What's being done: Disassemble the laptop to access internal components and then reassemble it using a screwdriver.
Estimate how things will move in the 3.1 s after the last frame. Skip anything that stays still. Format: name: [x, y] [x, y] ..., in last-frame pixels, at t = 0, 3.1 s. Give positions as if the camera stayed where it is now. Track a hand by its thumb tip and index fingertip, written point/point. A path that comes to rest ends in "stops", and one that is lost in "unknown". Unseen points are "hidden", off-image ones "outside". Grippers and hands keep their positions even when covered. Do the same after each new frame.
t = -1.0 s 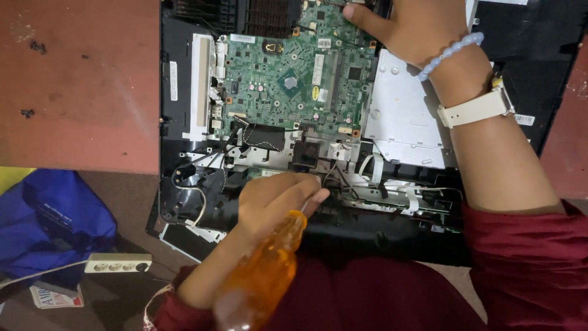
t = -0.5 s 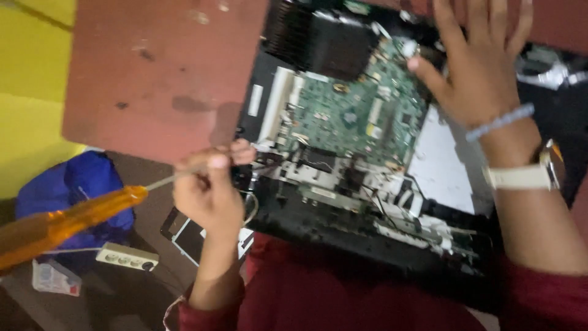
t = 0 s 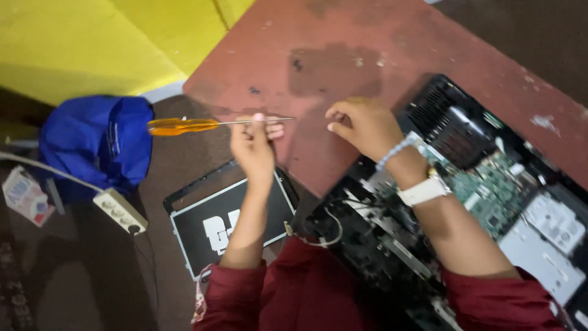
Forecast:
orange-handled screwdriver: [213, 124] outside
right hand: [332, 129]/[331, 116] outside

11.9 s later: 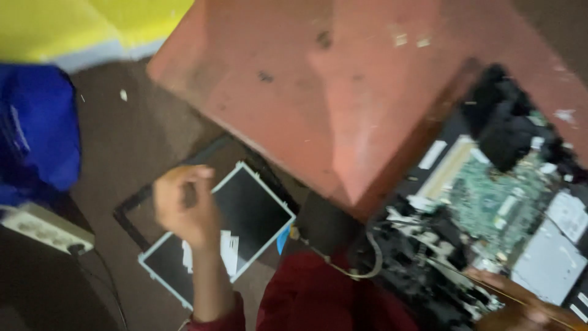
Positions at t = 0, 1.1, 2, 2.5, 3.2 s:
orange-handled screwdriver: hidden [486, 259] [452, 236] [502, 249] outside
left hand: [204, 166]/[206, 171] [327, 91]/[333, 68] [495, 259]/[491, 243] [422, 202]/[428, 197] [379, 171]/[381, 171]

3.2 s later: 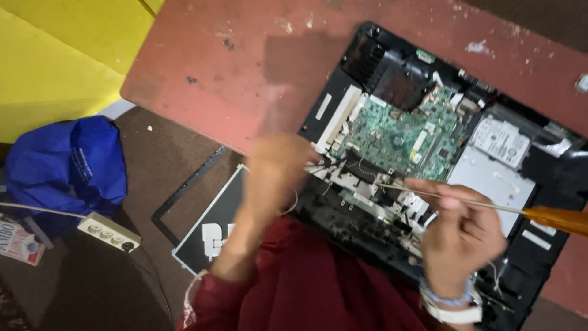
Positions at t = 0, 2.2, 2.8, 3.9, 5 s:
orange-handled screwdriver: [531, 214] [565, 236] [558, 242] outside outside
narrow green and silver circuit board: [366, 204] [366, 204] [366, 204] [371, 194] [550, 47]
left hand: [303, 157]/[306, 157] [213, 121]/[214, 115] [213, 120]/[208, 119] [322, 186]/[320, 181] [530, 55]/[534, 47]
right hand: [452, 192]/[438, 190] outside/[584, 238] [572, 224]/[572, 245] outside outside

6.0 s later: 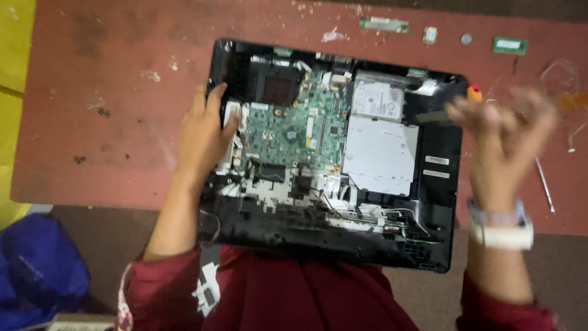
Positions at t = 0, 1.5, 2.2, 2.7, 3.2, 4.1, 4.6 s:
orange-handled screwdriver: [547, 104] [488, 51] [493, 51] [458, 51] [422, 50] [446, 37] [473, 55]
left hand: [236, 114]/[222, 84] [413, 85]/[412, 83] [411, 83]/[409, 83] [535, 29]/[571, 0] [455, 62]/outside [437, 64]/[432, 61] [423, 86]/[431, 77]
right hand: [486, 107]/[513, 95] [450, 72]/[456, 59] [452, 73]/[458, 58] [437, 89]/[428, 92] [413, 83]/[407, 80] [449, 68]/[453, 52] [458, 63]/[445, 71]

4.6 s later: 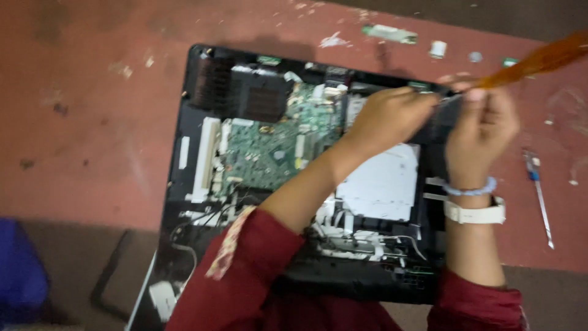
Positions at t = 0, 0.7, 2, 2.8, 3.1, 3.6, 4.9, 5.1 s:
orange-handled screwdriver: [487, 83] [492, 89] [513, 89] [463, 91] [451, 91] [461, 85] [516, 84] [508, 101]
left hand: [427, 111]/[437, 102] [427, 123]/[429, 110] [419, 95]/[416, 100] [417, 116]/[411, 114] [361, 48]/[356, 48] [109, 113]/[101, 124] [385, 139]/[397, 135] [384, 141]/[395, 137]
right hand: [471, 91]/[454, 98] [448, 96]/[446, 98] [473, 95]/[466, 83] [506, 94]/[498, 89] [467, 90]/[460, 79] [468, 81]/[454, 78] [478, 103]/[467, 101] [472, 111]/[460, 111]

